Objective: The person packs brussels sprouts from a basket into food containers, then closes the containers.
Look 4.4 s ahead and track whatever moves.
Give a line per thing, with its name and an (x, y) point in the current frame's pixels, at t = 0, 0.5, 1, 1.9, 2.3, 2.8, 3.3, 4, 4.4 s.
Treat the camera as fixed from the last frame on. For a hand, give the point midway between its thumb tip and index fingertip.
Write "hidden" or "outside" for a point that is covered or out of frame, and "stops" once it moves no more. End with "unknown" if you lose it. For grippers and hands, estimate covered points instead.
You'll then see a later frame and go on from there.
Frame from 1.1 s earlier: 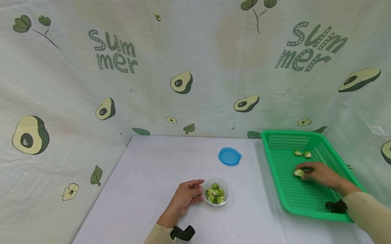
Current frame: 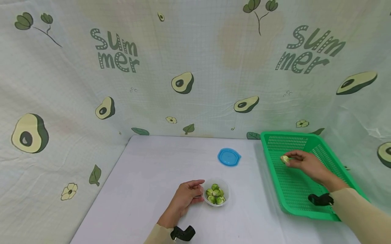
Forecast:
brussels sprout: (285, 159) (279, 154) (271, 152) (251, 159) (234, 170) (218, 179) (214, 182) (211, 187) (210, 188)
right hand: (289, 161) (285, 156) (275, 156) (255, 162) (237, 174) (220, 182) (215, 185) (212, 190) (212, 190)

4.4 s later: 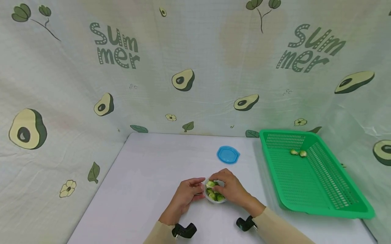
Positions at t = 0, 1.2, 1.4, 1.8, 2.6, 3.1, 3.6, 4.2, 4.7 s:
right hand: (212, 187) (214, 181) (215, 180) (220, 176) (242, 161) (271, 142) (292, 133) (301, 138) (304, 142)

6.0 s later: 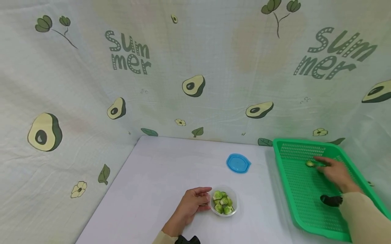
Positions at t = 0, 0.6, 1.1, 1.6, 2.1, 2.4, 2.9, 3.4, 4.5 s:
brussels sprout: (319, 167) (320, 167) (318, 167) (313, 171) (312, 170) (309, 170) (308, 170) (304, 169) (301, 163)
right hand: (323, 162) (325, 164) (326, 164) (320, 167) (315, 167) (312, 167) (311, 171) (308, 171) (304, 163)

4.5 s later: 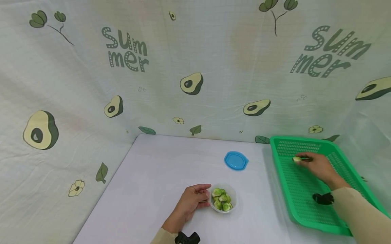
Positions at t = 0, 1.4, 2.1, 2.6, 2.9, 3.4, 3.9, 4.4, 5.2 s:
brussels sprout: (297, 159) (295, 156) (294, 155) (289, 153) (283, 155) (271, 159) (252, 174) (238, 184) (228, 191)
right hand: (300, 159) (298, 156) (298, 156) (293, 154) (287, 155) (274, 161) (254, 177) (239, 187) (229, 195)

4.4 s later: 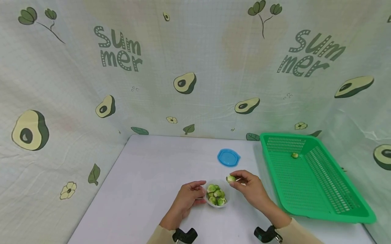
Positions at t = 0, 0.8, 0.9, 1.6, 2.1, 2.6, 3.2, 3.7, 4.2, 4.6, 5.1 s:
brussels sprout: (231, 179) (221, 186) stops
right hand: (232, 182) (223, 190) (222, 190) (222, 190) (222, 189) (223, 187) (224, 183) (231, 175) (247, 161) (270, 147) (286, 139)

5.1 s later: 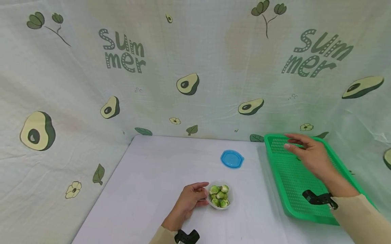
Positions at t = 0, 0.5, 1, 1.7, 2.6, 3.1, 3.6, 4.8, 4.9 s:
brussels sprout: (299, 158) (299, 158) (299, 158) (299, 158) (299, 158) (299, 158) (288, 157) (286, 151) (287, 151)
right hand: (290, 141) (297, 142) (301, 143) (305, 146) (301, 153) (302, 155) (297, 161) (292, 156) (293, 155)

